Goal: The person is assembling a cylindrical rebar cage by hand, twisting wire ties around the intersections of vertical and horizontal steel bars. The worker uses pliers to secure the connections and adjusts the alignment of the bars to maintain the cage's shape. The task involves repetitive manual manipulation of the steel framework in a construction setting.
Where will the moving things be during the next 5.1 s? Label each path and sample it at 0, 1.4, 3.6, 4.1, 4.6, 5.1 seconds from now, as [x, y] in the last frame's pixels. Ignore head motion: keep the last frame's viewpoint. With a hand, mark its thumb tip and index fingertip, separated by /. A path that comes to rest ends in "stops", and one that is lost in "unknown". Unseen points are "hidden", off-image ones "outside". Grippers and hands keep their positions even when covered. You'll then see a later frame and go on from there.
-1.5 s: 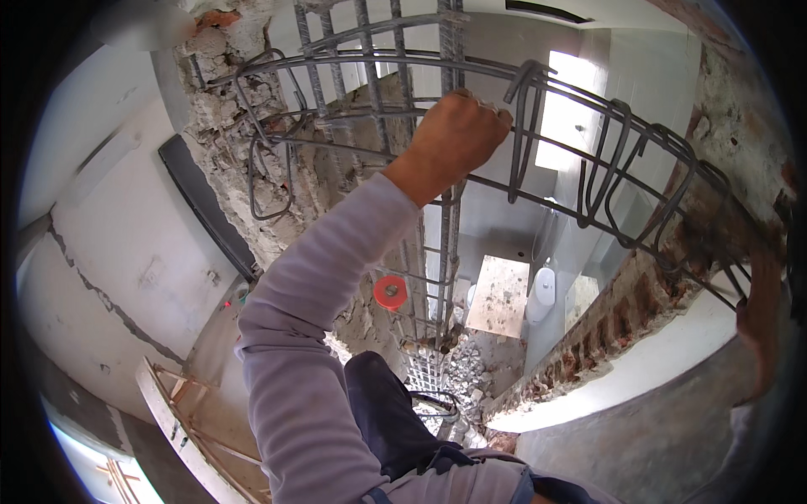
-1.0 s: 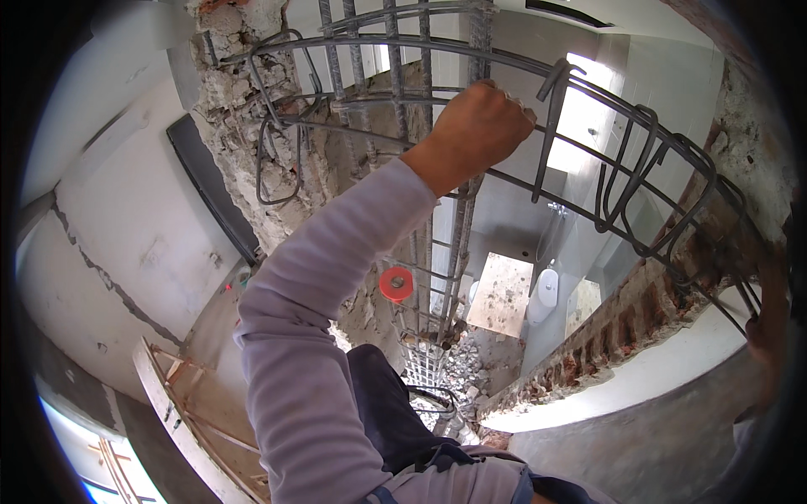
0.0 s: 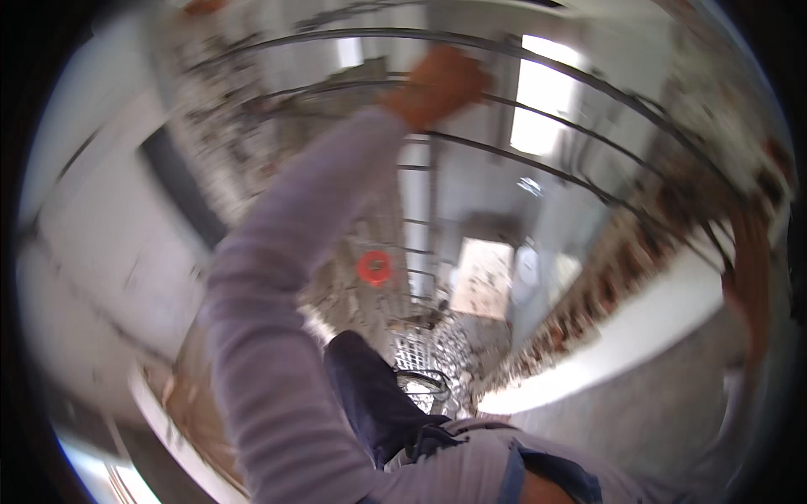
long steel rebar rod: [517, 107] [548, 109] hidden hidden [513, 104] [510, 105]
dark metal pliers: [719, 239] [705, 230] [721, 343] [500, 281] [439, 293] [431, 309]
left hand: [472, 99]/[467, 94] [438, 86]/[426, 82] unknown
right hand: [737, 254]/[740, 207] [715, 258]/[722, 221] [718, 369]/[734, 332] [483, 284]/[474, 280] [439, 288]/[442, 285] [435, 293]/[444, 269]

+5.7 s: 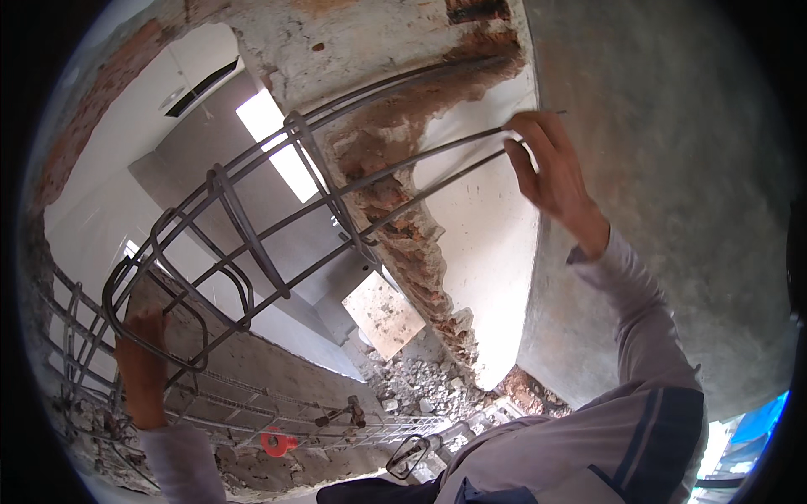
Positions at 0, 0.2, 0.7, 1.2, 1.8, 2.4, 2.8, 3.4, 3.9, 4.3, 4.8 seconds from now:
long steel rebar rod: [208, 273] [218, 267] [220, 263] [229, 245] [224, 247] [221, 254] [215, 260] [207, 267] [200, 275] [203, 275] [203, 268]
left hand: [159, 322]/[152, 316] [172, 307]/[167, 306] [193, 281]/[194, 291] [193, 280]/[199, 288] [193, 288]/[187, 289] [187, 290]/[189, 296] [180, 288]/[182, 289] [172, 286]/[162, 310] [178, 292]/[178, 302] [186, 292]/[186, 293] [187, 291]/[191, 293]
right hand: [508, 144]/[510, 131] [488, 143]/[489, 131] [510, 124]/[523, 125] [512, 111]/[507, 107] [510, 105]/[506, 92] [511, 109]/[510, 102] [487, 176]/[479, 155] [388, 410]/[392, 410] [349, 416]/[335, 403] [357, 416]/[343, 399] [413, 411]/[410, 408]

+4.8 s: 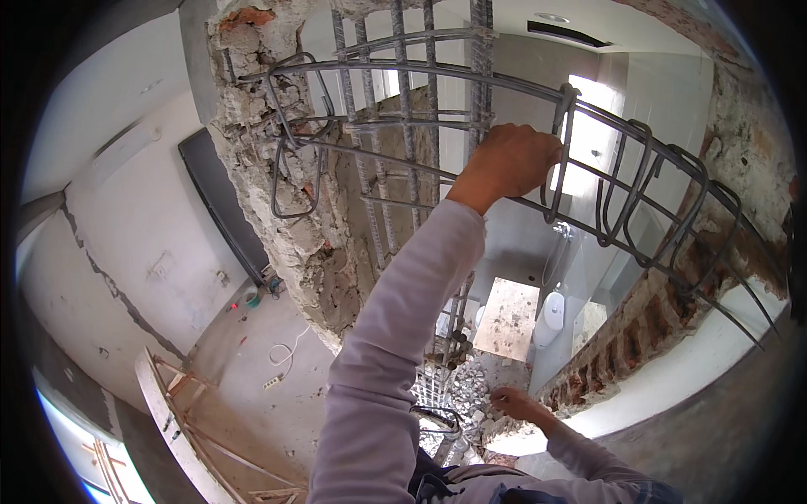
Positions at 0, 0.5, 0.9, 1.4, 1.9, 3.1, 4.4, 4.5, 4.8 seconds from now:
long steel rebar rod: [580, 164] [569, 162] [577, 165] [642, 194] [610, 184] [596, 172] [603, 165] [603, 166] [590, 160]
left hand: [550, 158]/[544, 160] [537, 142]/[543, 141] [539, 154]/[523, 148] [534, 145]/[511, 149] [449, 151]/[463, 142] [536, 146]/[502, 149] [520, 138]/[507, 137] [512, 138]/[503, 132] [508, 134]/[494, 132]
right hand: [493, 403]/[492, 398] [749, 253]/[752, 237] [742, 259]/[745, 248] [764, 311]/[769, 311] [741, 286]/[742, 295] [743, 291]/[747, 305] [700, 226]/[700, 221] [699, 227]/[699, 221] [693, 225]/[689, 209]

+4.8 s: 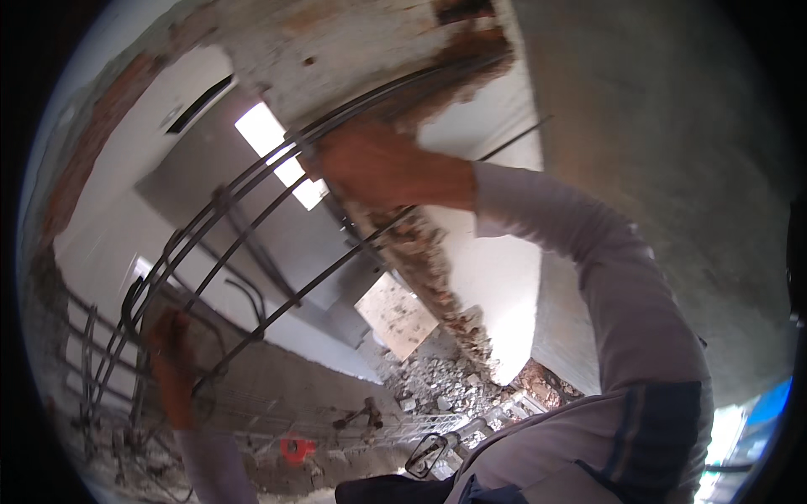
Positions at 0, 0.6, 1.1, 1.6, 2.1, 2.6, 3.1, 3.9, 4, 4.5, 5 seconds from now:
long steel rebar rod: [217, 268] [222, 263] [226, 255] [227, 255] [233, 244] [232, 253] [212, 281] [222, 269] [209, 280] [235, 241] [233, 252]
left hand: [179, 314]/[177, 319] [173, 336]/[172, 325] [179, 313]/[180, 311] [210, 288]/[199, 287] [209, 278]/[207, 283] [202, 286]/[204, 290] [193, 323]/[193, 314] [216, 284]/[209, 292] [197, 295]/[192, 303] [215, 267]/[217, 266] [207, 280]/[211, 285]
right hand: [343, 170]/[324, 166] [327, 181]/[328, 167] [327, 177]/[330, 157] [372, 139]/[360, 133] [378, 130]/[364, 118] [377, 138]/[373, 126] [371, 166]/[340, 157] [365, 161]/[352, 149] [336, 167]/[343, 157] [358, 139]/[349, 135] [336, 155]/[331, 147]

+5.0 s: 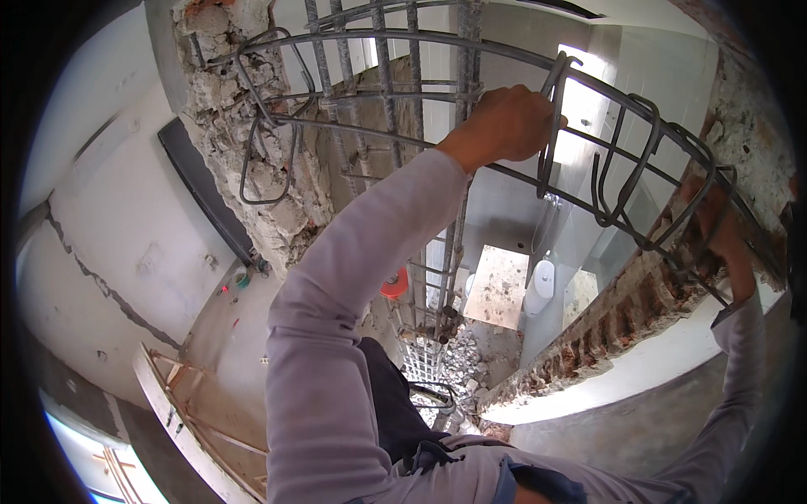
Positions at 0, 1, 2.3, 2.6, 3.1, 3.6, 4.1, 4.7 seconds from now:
long steel rebar rod: [580, 135] [580, 136] [599, 142] [607, 141] [591, 134] [583, 131] [585, 128] [399, 121]
left hand: [561, 124]/[543, 126] [568, 135]/[536, 124] [548, 118]/[522, 115] [560, 119]/[526, 118] [566, 130]/[550, 126] [574, 130]/[556, 124] [569, 123]/[555, 118] [251, 158]/[246, 161]
right hand: [691, 192]/[690, 181] [697, 195]/[699, 193] [674, 191]/[680, 197] [682, 187]/[685, 194] [703, 194]/[702, 189] [704, 193]/[707, 195] [700, 183]/[705, 182] [746, 244]/[751, 223]

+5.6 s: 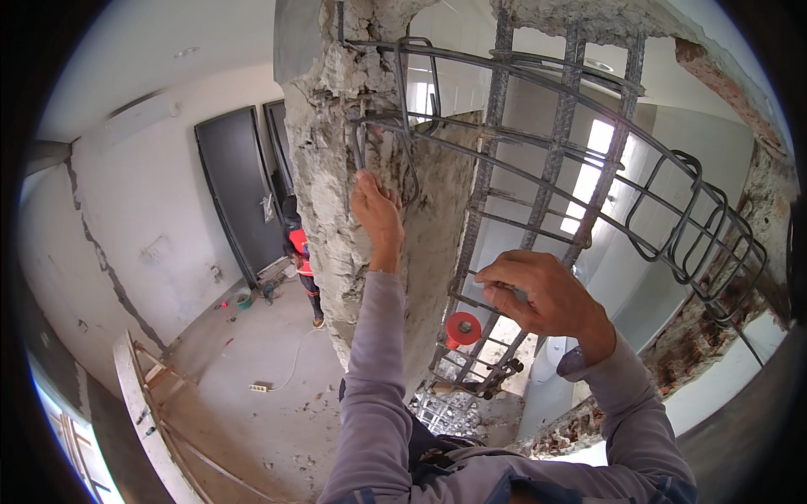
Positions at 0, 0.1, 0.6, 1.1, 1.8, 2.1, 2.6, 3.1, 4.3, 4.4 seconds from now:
long steel rebar rod: [603, 168] [603, 168] [603, 168] [603, 168] [617, 173] [625, 177] [611, 167] [621, 176] [601, 170] [600, 169]
rectangular steel stirrup: [386, 161] [386, 161] [389, 161] [395, 161] [404, 155] stops
left hand: [360, 171]/[376, 193] [362, 166]/[376, 189] [355, 161]/[371, 177] [367, 162]/[381, 174] [384, 158]/[402, 169] [390, 155]/[405, 160] [392, 155]/[410, 160] [401, 148]/[419, 152] [387, 154]/[402, 163] [387, 155]/[402, 167]
right hand: [492, 296]/[487, 284] [494, 296]/[488, 285] [490, 341]/[483, 326] [495, 287]/[483, 274] [425, 105]/[424, 107] [416, 92]/[417, 89] [413, 107]/[417, 105] [404, 104]/[418, 102] [398, 115]/[412, 111] [399, 114]/[417, 113]

